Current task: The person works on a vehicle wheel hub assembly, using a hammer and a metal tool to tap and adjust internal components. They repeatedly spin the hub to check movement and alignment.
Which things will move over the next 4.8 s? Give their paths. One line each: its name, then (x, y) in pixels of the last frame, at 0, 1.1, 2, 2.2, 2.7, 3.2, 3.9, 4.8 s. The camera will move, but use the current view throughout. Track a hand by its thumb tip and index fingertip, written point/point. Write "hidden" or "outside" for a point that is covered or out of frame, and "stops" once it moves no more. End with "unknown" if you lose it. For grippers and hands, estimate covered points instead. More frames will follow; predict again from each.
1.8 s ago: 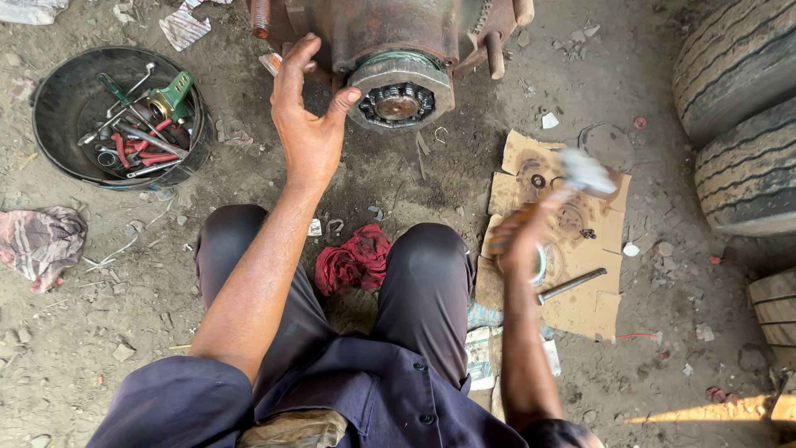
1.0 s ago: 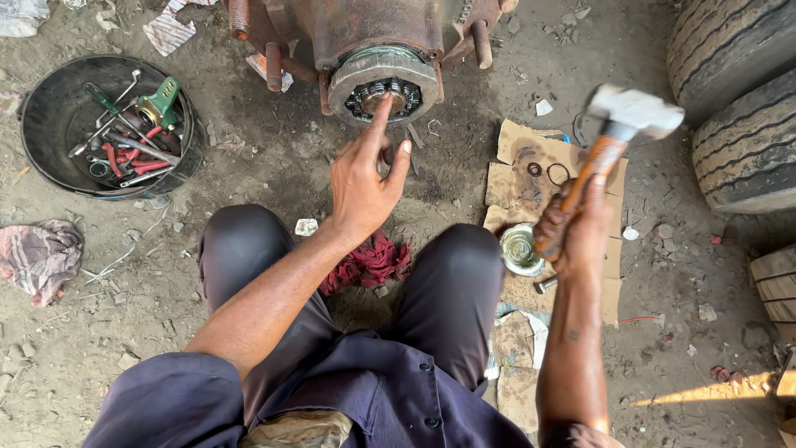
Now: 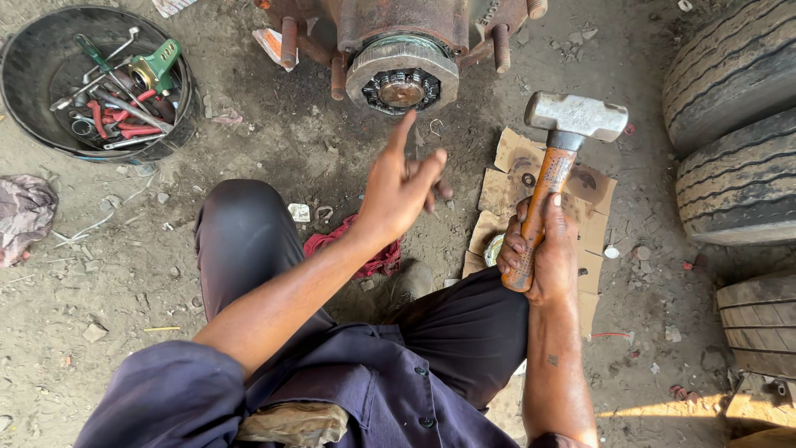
hammer with orange handle: (556, 168) (437, 210) (472, 182) (527, 193) (543, 195) (490, 182) (464, 184) (434, 195)
left hand: (439, 158)/(409, 114) (374, 82)/(345, 26) (391, 105)/(355, 53) (388, 107)/(358, 54) (378, 105)/(356, 55) (374, 101)/(356, 54) stops
right hand: (564, 195)/(523, 214) (440, 203)/(427, 217) (469, 192)/(455, 203) (509, 194)/(489, 205) (529, 198)/(506, 206) (483, 189)/(465, 200) (464, 185)/(449, 199) (438, 197)/(426, 209)

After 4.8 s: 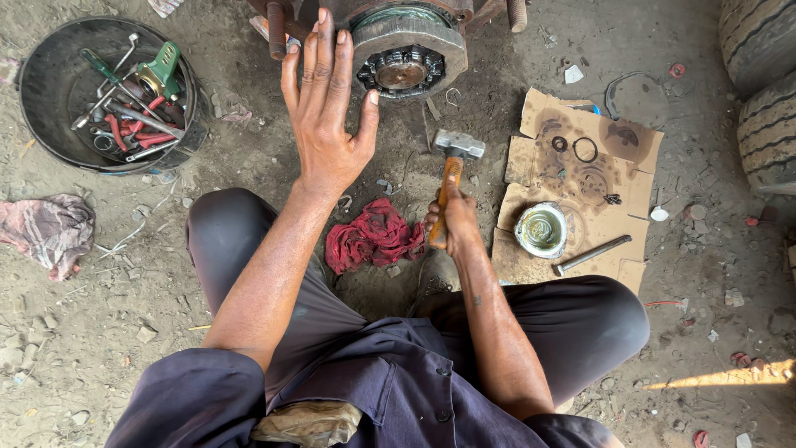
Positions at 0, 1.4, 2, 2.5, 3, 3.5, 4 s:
hammer with orange handle: (451, 177) (598, 274) hidden hidden hidden hidden hidden
rusty wheel hub with studs: (398, 21) (398, 21) outside outside outside outside outside
left hand: (368, 89)/(345, 43) (274, 59)/(221, 17) outside outside outside outside outside
right hand: (455, 179)/(444, 192) (594, 262)/(583, 263) (506, 32)/(482, 49) (461, 36)/(440, 32) (465, 34)/(440, 29) (476, 6)/(445, 16) (502, 3)/(461, 37)

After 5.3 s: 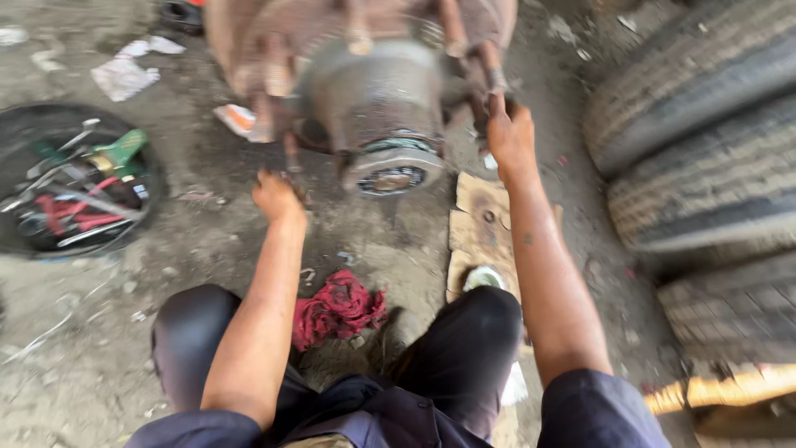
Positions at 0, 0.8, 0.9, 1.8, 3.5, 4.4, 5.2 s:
rusty wheel hub with studs: (373, 90) (371, 84) (370, 86) (367, 78) (366, 81) (363, 91) (353, 98)
left hand: (259, 158)/(269, 165) (256, 94)/(260, 122) (259, 101)/(262, 127) (306, 131)/(321, 141) (267, 44)/(239, 55) (242, 69)/(267, 91) unknown
right hand: (499, 83)/(491, 102) (486, 90)/(471, 109) (489, 83)/(473, 103) outside (517, 62)/(512, 62) unknown

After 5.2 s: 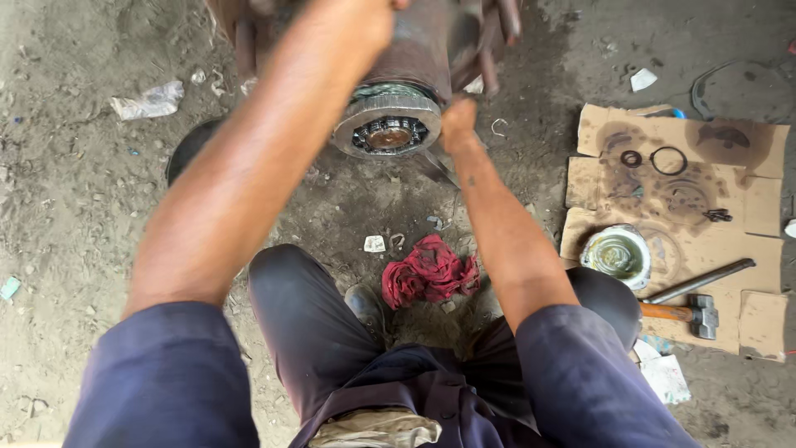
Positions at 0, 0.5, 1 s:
rusty wheel hub with studs: (392, 52) (367, 27) (368, 16)
right hand: (461, 82)/(437, 81) (556, 17)/(524, 38) outside

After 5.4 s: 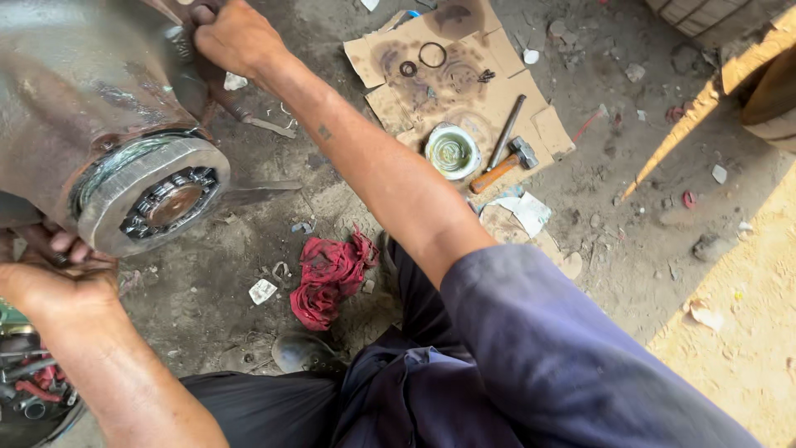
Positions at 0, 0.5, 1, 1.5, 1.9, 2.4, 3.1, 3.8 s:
rusty wheel hub with studs: (87, 100) (58, 106) (79, 107) (61, 99) (45, 93) (51, 97) (47, 97) (46, 85)
left hand: outside/(37, 228) outside/(7, 236) outside unknown
right hand: (197, 23)/(198, 17) (218, 39)/(221, 56) (225, 148)/(208, 155) outside outside outside (218, 22)/(235, 32) (226, 187)/(231, 180)

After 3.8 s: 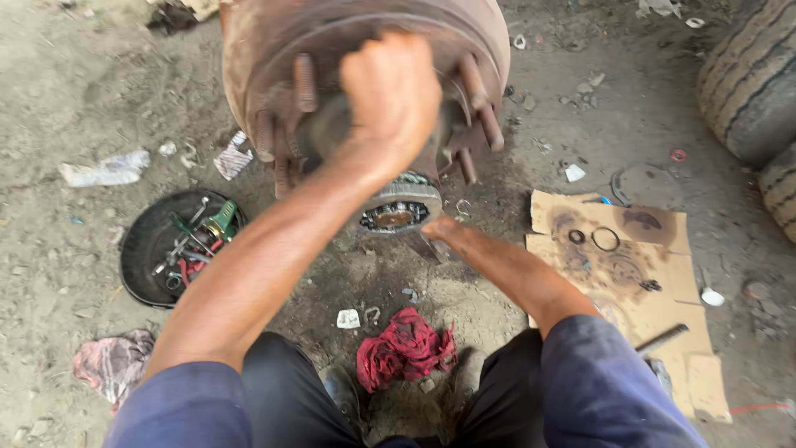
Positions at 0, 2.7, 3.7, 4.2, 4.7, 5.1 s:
rusty wheel hub with studs: (376, 124) (349, 165) (388, 160) (376, 216) stops
left hand: (415, 58)/(412, 69) (292, 203)/(263, 158) (256, 174)/(245, 158) (297, 183)/(268, 184) (365, 239)/(303, 209) (368, 236)/(305, 206)
right hand: (398, 228)/(402, 226) (472, 145)/(476, 156) (429, 188)/(423, 193) (446, 251)/(444, 236) (408, 284)/(402, 260) (417, 287)/(409, 263)

